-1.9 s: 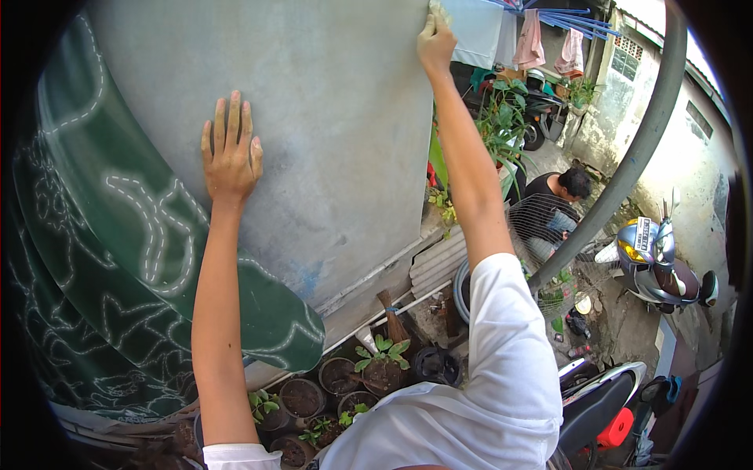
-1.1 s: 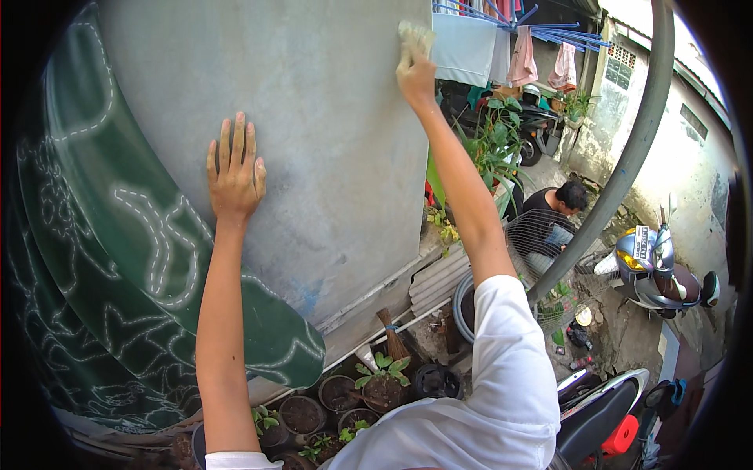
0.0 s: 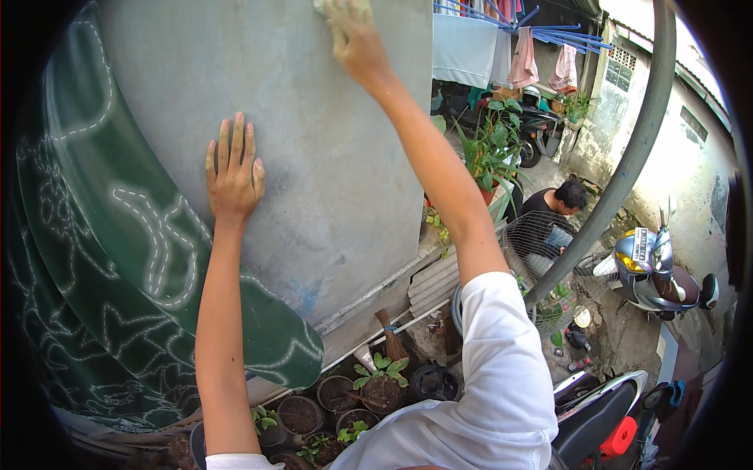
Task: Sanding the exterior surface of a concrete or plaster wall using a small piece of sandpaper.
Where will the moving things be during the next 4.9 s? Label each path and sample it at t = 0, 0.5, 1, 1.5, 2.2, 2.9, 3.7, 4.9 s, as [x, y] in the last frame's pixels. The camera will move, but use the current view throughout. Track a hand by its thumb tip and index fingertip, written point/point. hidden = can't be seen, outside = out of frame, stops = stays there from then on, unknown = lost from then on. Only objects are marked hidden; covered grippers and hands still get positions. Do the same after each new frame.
small folded piece of sandpaper: [333, 6] outside outside [437, 8] outside outside outside [404, 9]
right hand: [349, 20]/outside [342, 4]/outside [343, 3]/outside [418, 11]/outside [399, 5]/outside [325, 1]/outside [370, 3]/outside [381, 21]/[387, 3]

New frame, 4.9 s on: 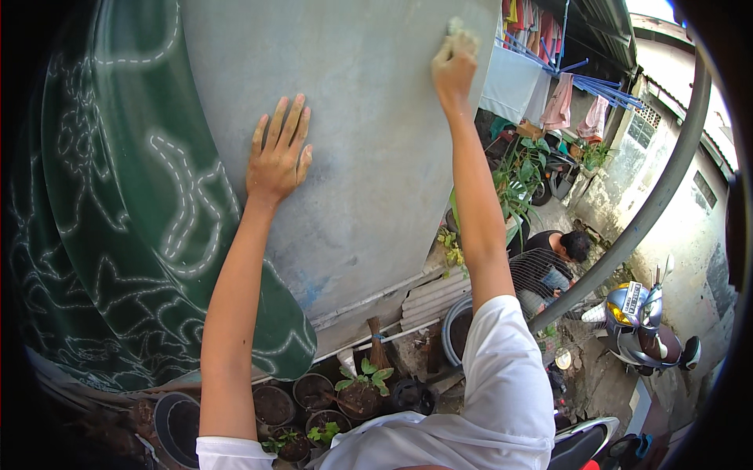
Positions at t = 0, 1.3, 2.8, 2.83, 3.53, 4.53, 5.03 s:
small folded piece of sandpaper: [462, 36] [367, 13] [396, 145] [400, 144] [396, 142] [347, 148] [361, 147]
right hand: [439, 42]/[448, 26] [390, 25]/outside [367, 150]/[390, 131] [369, 149]/[392, 131] [371, 140]/[398, 131] [332, 172]/[340, 146] [344, 170]/[358, 145]

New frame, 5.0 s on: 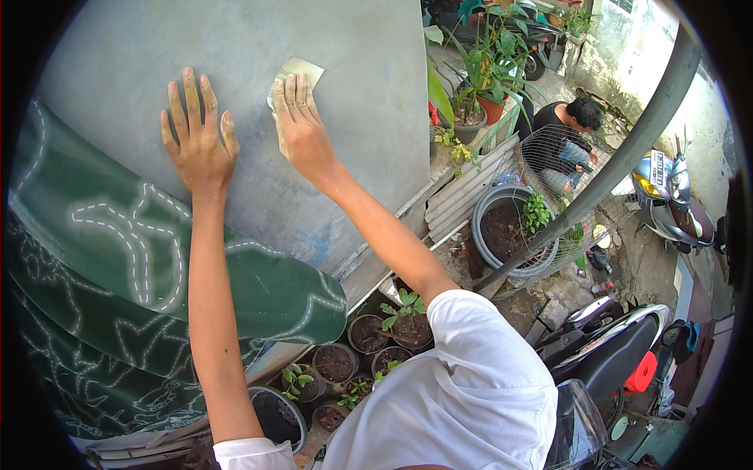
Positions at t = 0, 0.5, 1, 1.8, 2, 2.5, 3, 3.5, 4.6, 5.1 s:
small folded piece of sandpaper: [296, 78] [428, 62] [426, 68] [427, 67] [426, 67] [425, 67] [367, 55] [352, 63] [338, 74] [340, 77]
right hand: [289, 110]/[291, 77] [416, 67]/[422, 59] [412, 74]/[423, 62] [410, 75]/[424, 63] [409, 73]/[425, 62] [415, 68]/[427, 61] [355, 70]/[364, 47] [333, 84]/[342, 58] [315, 107]/[317, 75] [323, 103]/[328, 75]

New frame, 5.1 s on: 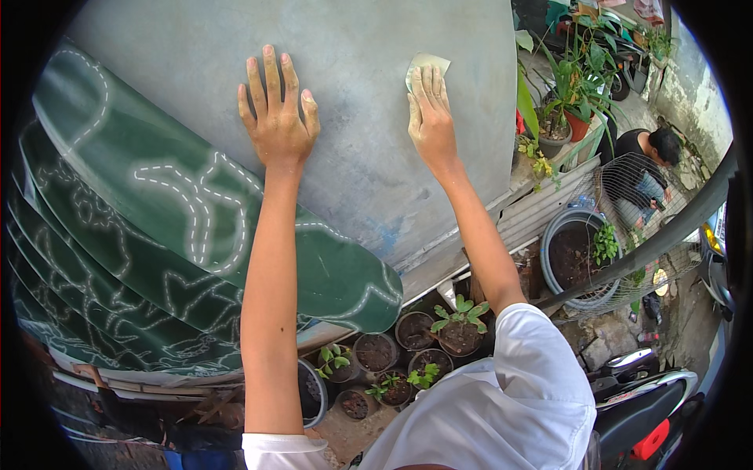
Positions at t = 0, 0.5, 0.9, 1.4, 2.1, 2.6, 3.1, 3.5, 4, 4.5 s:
small folded piece of sandpaper: [428, 72] [429, 70] [431, 69] [432, 70] [445, 73] [509, 71] [442, 79] [417, 69] [469, 68] [497, 75]
right hand: [409, 96]/[415, 69] [403, 92]/[415, 65] [405, 93]/[417, 65] [407, 94]/[419, 67] [417, 105]/[420, 78] [499, 79]/[507, 65] [423, 103]/[429, 79] [410, 92]/[417, 65] [461, 92]/[465, 71] [480, 87]/[490, 71]

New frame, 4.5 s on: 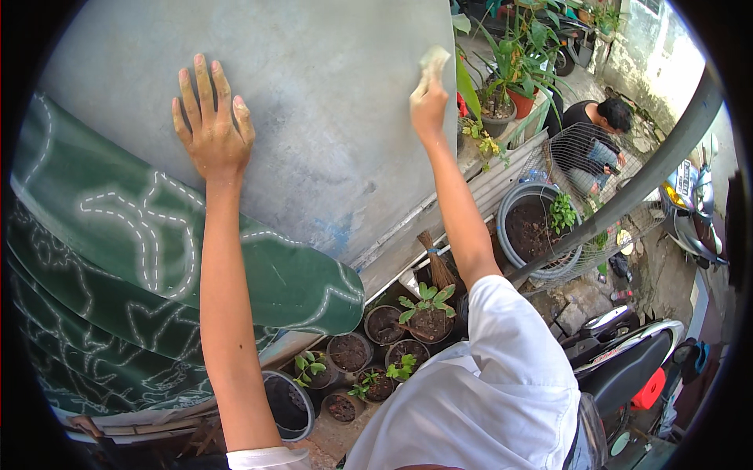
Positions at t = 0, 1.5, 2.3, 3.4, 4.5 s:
small folded piece of sandpaper: [434, 61] [452, 73] [437, 76] [448, 59] [373, 102]
right hand: [417, 75]/[427, 58] [443, 73]/[450, 69] [421, 80]/[430, 68] [443, 58]/[442, 52] [347, 118]/[364, 91]

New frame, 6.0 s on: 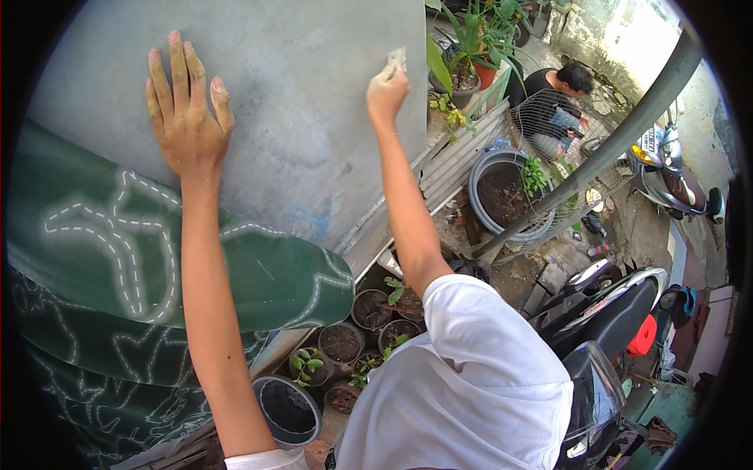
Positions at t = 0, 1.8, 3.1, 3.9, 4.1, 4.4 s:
small folded piece of sandpaper: [398, 60] [404, 70] [416, 60] [399, 68] [395, 67] [379, 67]
left hand: [212, 76]/[195, 39] [202, 86]/[185, 50] [204, 82]/[185, 45] [201, 87]/[185, 50] [205, 83]/[190, 43] [198, 81]/[188, 43]
right hand: [388, 65]/[395, 52] [403, 70]/[412, 57] [407, 64]/[410, 55] [382, 78]/[389, 66] [381, 77]/[388, 64] [367, 76]/[372, 65]

